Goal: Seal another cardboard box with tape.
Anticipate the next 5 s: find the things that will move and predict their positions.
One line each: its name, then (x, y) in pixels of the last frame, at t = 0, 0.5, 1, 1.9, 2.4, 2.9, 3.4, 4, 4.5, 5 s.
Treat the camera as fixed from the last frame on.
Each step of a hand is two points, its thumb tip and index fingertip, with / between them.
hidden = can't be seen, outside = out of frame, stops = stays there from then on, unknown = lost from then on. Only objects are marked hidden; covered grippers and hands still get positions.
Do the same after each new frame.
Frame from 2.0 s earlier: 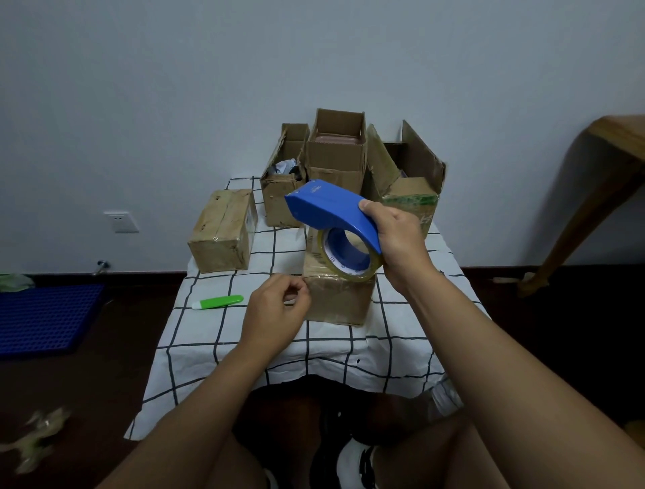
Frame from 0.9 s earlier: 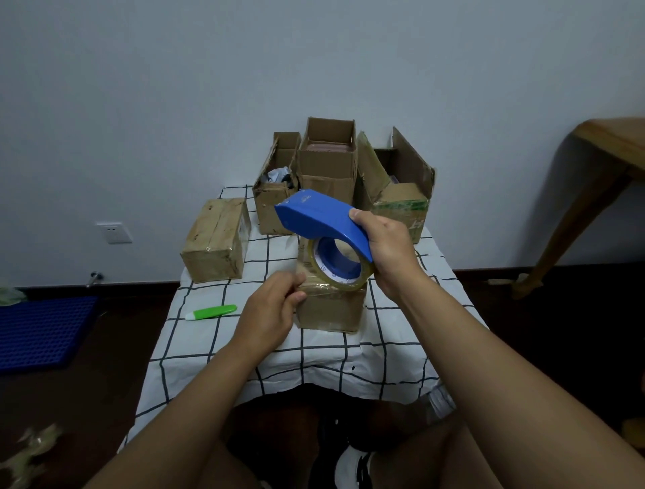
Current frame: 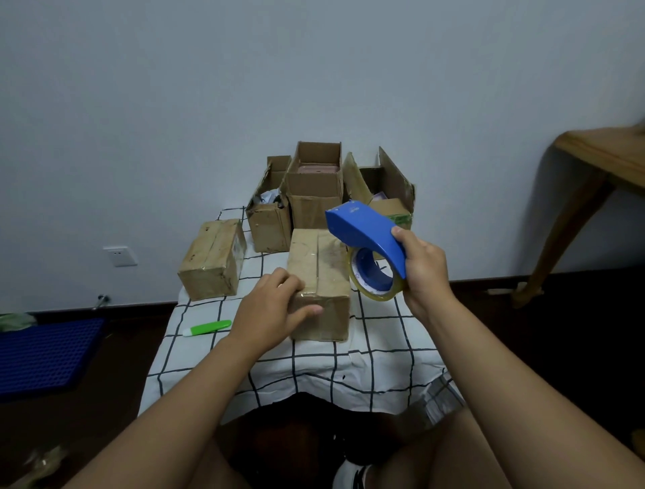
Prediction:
blue tape dispenser: (371, 244) (379, 258) (394, 258) (401, 248) (392, 233) (307, 175) (259, 141) (261, 145) (262, 144) (278, 126)
small taped cardboard box: (319, 284) (318, 284) (320, 284) (318, 282) (287, 259) (206, 184) (200, 173) (222, 182) (232, 203) (231, 200)
left hand: (318, 305)/(300, 292) (324, 301)/(316, 280) (345, 316)/(334, 270) (339, 304)/(335, 272) (307, 290)/(301, 260) (216, 200)/(208, 171) (206, 176)/(200, 156) (231, 182)/(227, 166) (237, 203)/(238, 188) (252, 186)/(251, 171)
right hand: (391, 229)/(387, 244) (400, 242)/(396, 259) (419, 243)/(413, 258) (427, 232)/(419, 246) (421, 215)/(414, 232) (330, 156)/(325, 177) (274, 126)/(272, 144) (277, 134)/(270, 145) (279, 134)/(270, 139) (294, 111)/(291, 128)

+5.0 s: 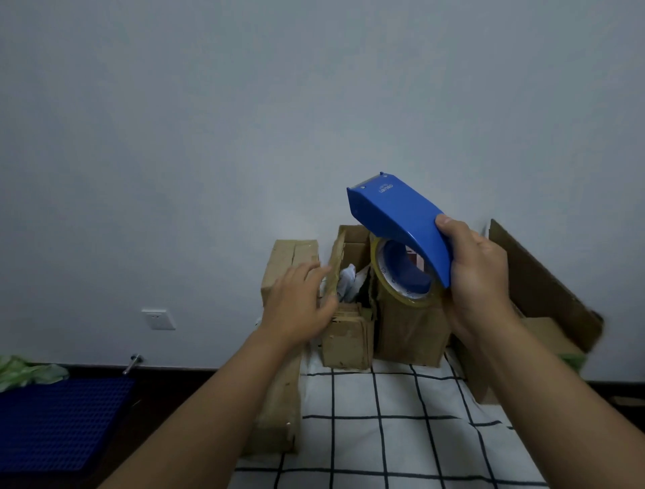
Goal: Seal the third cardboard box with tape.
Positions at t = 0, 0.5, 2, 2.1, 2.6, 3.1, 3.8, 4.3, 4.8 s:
blue tape dispenser: (402, 232) (478, 274) outside outside outside outside outside outside outside
long cardboard box with barcode: (348, 308) (351, 307) outside outside outside outside outside outside outside
left hand: (334, 292)/(331, 264) (344, 335)/(358, 308) outside outside outside outside outside/(467, 456) outside/(463, 437) outside
right hand: (437, 213)/(422, 234) (524, 258)/(498, 279) outside outside outside outside outside outside outside

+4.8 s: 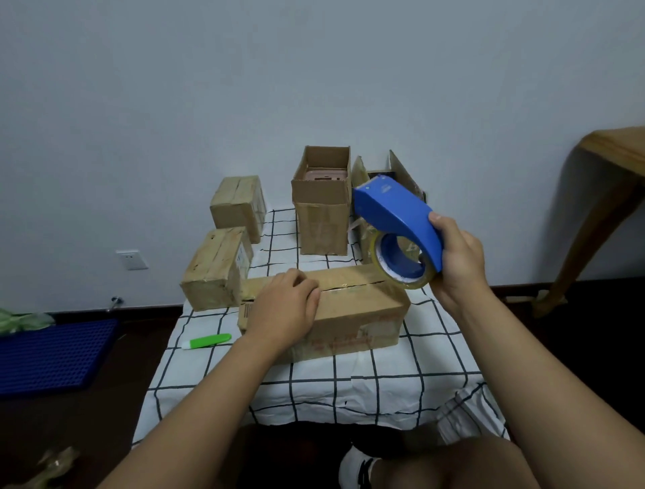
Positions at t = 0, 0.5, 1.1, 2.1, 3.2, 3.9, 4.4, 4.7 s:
blue tape dispenser: (400, 226) (344, 249) (313, 257) (323, 264) (335, 269) stops
long cardboard box with barcode: (326, 312) (322, 318) stops
left hand: (316, 289)/(315, 285) (296, 293)/(290, 282) (257, 274)/(268, 267) (250, 267)/(249, 264) (233, 286)/(232, 288) (234, 295)/(239, 298) (243, 309)/(259, 303) (228, 298)/(243, 293)
right hand: (428, 214)/(419, 224) (366, 233)/(358, 241) (332, 240)/(323, 249) (327, 231)/(326, 250) (330, 234)/(332, 253) (329, 236)/(331, 256) (329, 237)/(331, 256) (329, 236)/(327, 251)

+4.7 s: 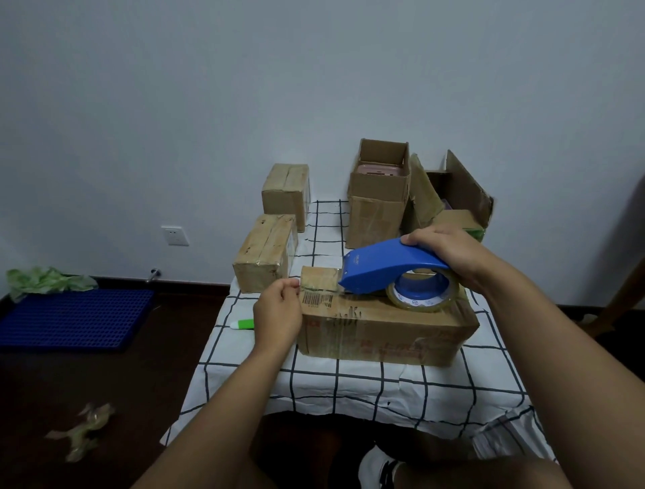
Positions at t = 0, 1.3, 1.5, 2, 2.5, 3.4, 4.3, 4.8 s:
blue tape dispenser: (400, 270) (403, 270) (406, 268) (475, 274) (496, 275) (537, 294) (540, 292) (534, 304)
long cardboard box with barcode: (382, 318) (384, 322) (387, 321) (398, 315) (399, 313) stops
left hand: (287, 285)/(301, 281) (368, 312)/(323, 257) (364, 311)/(322, 259) (430, 313)/(383, 251) (442, 309)/(403, 262) (436, 305)/(410, 266) (495, 315)/(463, 274) (493, 314)/(464, 265)
right hand: (401, 234)/(396, 249) (403, 235)/(401, 254) (407, 235)/(405, 254) (474, 238)/(478, 256) (497, 241)/(501, 263) (542, 265)/(543, 281) (547, 264)/(546, 280) (549, 283)/(542, 295)

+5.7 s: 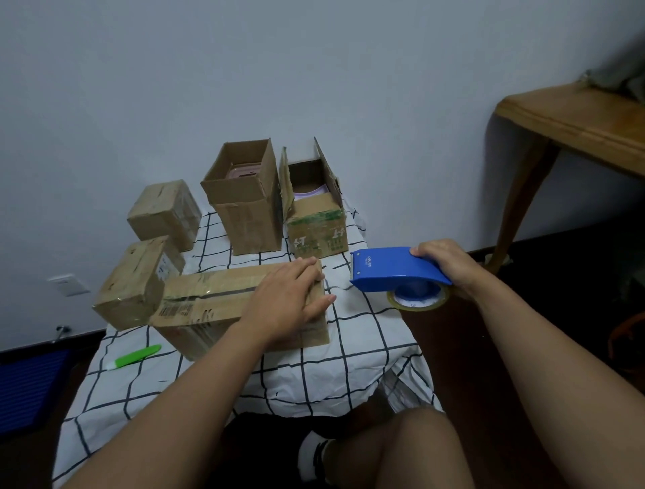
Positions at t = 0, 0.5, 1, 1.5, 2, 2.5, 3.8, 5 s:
blue tape dispenser: (401, 273) (386, 278) (373, 274) (359, 276) (372, 267) (363, 268) (348, 261) (261, 257)
long cardboard box with barcode: (242, 310) (239, 309) (239, 311) (237, 314) (237, 313) (238, 309) (237, 307) (227, 314)
left hand: (334, 295)/(321, 278) (332, 295)/(326, 274) (332, 294)/(325, 271) (331, 294)/(324, 274) (333, 297)/(328, 275) (332, 296)/(326, 287) (318, 306)/(321, 294) (257, 353)/(248, 319)
right hand: (410, 251)/(417, 265) (378, 253)/(400, 267) (363, 248)/(387, 263) (355, 252)/(377, 259) (384, 252)/(404, 270) (381, 253)/(395, 275) (342, 270)/(358, 238) (269, 240)/(280, 229)

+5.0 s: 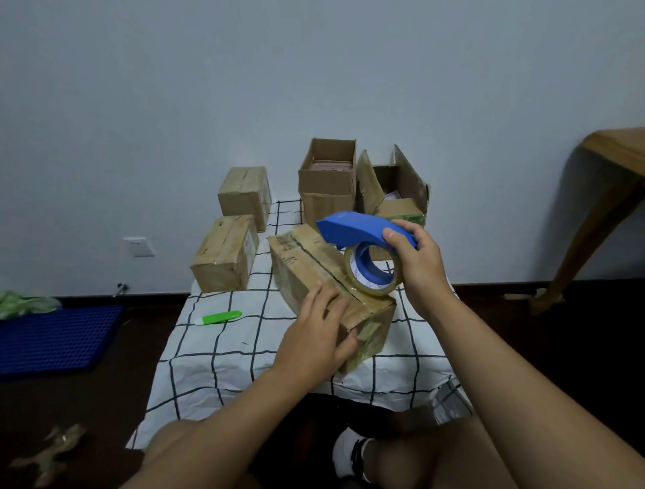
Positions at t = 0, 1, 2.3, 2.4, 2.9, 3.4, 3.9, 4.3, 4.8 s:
blue tape dispenser: (369, 245) (365, 235) (339, 227) (337, 225) (330, 214) (336, 213) (339, 214) (350, 215) (348, 217)
long cardboard box with barcode: (329, 292) (301, 294) (310, 292) (311, 293) (318, 298) stops
left hand: (355, 333)/(346, 301) (332, 326)/(295, 294) (315, 283)/(316, 267) (309, 269)/(308, 257) (303, 231)/(293, 226) (310, 230)/(298, 230) (313, 246)/(306, 232) (317, 221)/(288, 219) (324, 249)/(302, 230)
right hand: (385, 230)/(389, 223) (381, 225)/(391, 220) (351, 222)/(367, 214) (346, 220)/(364, 212) (336, 210)/(352, 203) (342, 213)/(360, 205) (345, 213)/(363, 206) (359, 215)/(376, 209) (354, 216)/(373, 210)

